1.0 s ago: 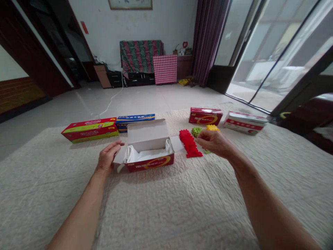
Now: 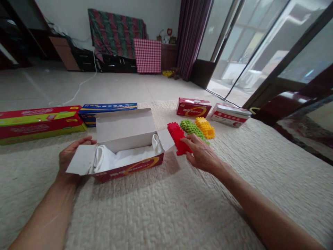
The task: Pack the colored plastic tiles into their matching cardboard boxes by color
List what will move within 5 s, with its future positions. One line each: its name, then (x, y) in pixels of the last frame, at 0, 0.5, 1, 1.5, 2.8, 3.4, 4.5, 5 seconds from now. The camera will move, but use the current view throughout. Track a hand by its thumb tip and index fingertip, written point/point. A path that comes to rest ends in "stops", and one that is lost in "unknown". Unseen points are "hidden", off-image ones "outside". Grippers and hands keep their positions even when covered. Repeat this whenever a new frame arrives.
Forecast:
red triangular tiles: (182, 150) (185, 149) (188, 166) (184, 165) (192, 167) stops
red tile with arched opening: hidden hidden hidden (182, 142) (184, 140) (123, 163) (122, 168) (122, 168)
right hand: (189, 151)/(181, 145) (188, 151)/(189, 150) (184, 156)/(175, 151) (175, 166)/(164, 162) (191, 137)/(189, 136) (125, 153)/(126, 155) (185, 133)/(183, 133) (182, 138)/(179, 138)

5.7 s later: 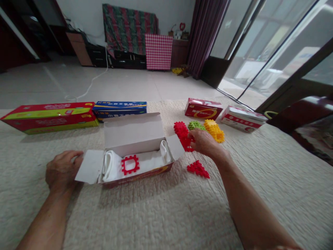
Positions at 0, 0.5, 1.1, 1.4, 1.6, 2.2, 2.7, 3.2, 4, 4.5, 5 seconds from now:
red four-pane window tile: (188, 144) (192, 146) (190, 153) (201, 139) (166, 145) (149, 162) stops
red tile with round hole: hidden hidden hidden hidden hidden hidden (185, 138) (186, 139) (192, 151) (150, 147) (131, 160)
right hand: (195, 142)/(191, 142) (196, 145)/(194, 148) (192, 159)/(192, 154) (199, 146)/(199, 140) (170, 154)/(167, 145) (159, 154)/(154, 147) (193, 135)/(190, 134) (190, 140)/(188, 138) (192, 157)/(191, 154) (152, 158)/(148, 149) (133, 165)/(127, 158)

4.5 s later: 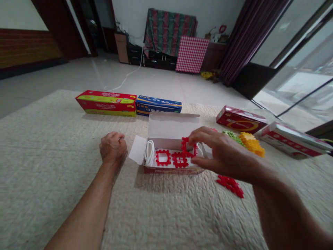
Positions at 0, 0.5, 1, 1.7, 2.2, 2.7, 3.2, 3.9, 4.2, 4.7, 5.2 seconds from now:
red tile with round hole: (189, 147) (167, 154) (165, 158) stops
red square frame tile: hidden hidden hidden hidden hidden (219, 146) (218, 145) (221, 153) (231, 134) (182, 157) (180, 158)
right hand: (195, 157)/(191, 148) (173, 159)/(168, 150) (207, 146)/(205, 149) (235, 148)/(234, 153) (234, 194)/(233, 184) (223, 144)/(224, 141) (223, 148)/(222, 143) (217, 162)/(216, 156) (228, 144)/(226, 133) (189, 162)/(184, 155) (186, 161)/(182, 156)

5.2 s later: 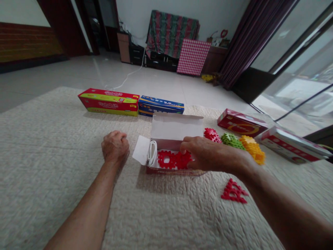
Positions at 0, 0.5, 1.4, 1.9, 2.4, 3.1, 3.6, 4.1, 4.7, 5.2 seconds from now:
red tile with round hole: (166, 160) (180, 160) hidden hidden (182, 162) stops
red square frame tile: (183, 159) (166, 160) stops
right hand: (188, 163)/(185, 158) (186, 163)/(182, 158) (171, 154)/(172, 159) (170, 151)/(169, 154) (201, 137)/(200, 141) (176, 161)/(171, 167) (171, 159)/(169, 164) (173, 160)/(172, 168) (225, 134)/(215, 135) (215, 145)/(218, 140)

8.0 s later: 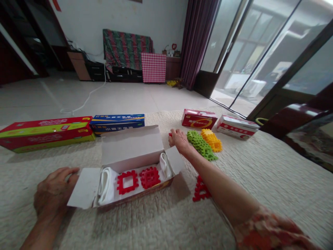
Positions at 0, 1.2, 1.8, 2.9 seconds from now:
solid red square tile: (172, 135) (175, 139) (177, 127) (130, 183)
right hand: (170, 137)/(171, 134) (176, 139)/(172, 133) (174, 132)/(174, 127) (166, 144)/(165, 141)

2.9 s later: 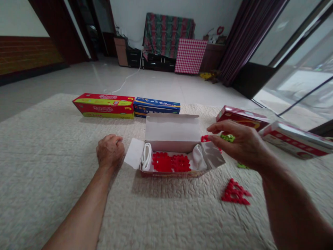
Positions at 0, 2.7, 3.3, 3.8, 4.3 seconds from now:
red square frame tile: hidden (195, 152) (184, 159) (163, 160) (163, 161)
right hand: (211, 136)/(209, 133) (201, 163)/(193, 145) (185, 161)/(181, 158) (167, 157)/(169, 163) (169, 162)/(170, 166)

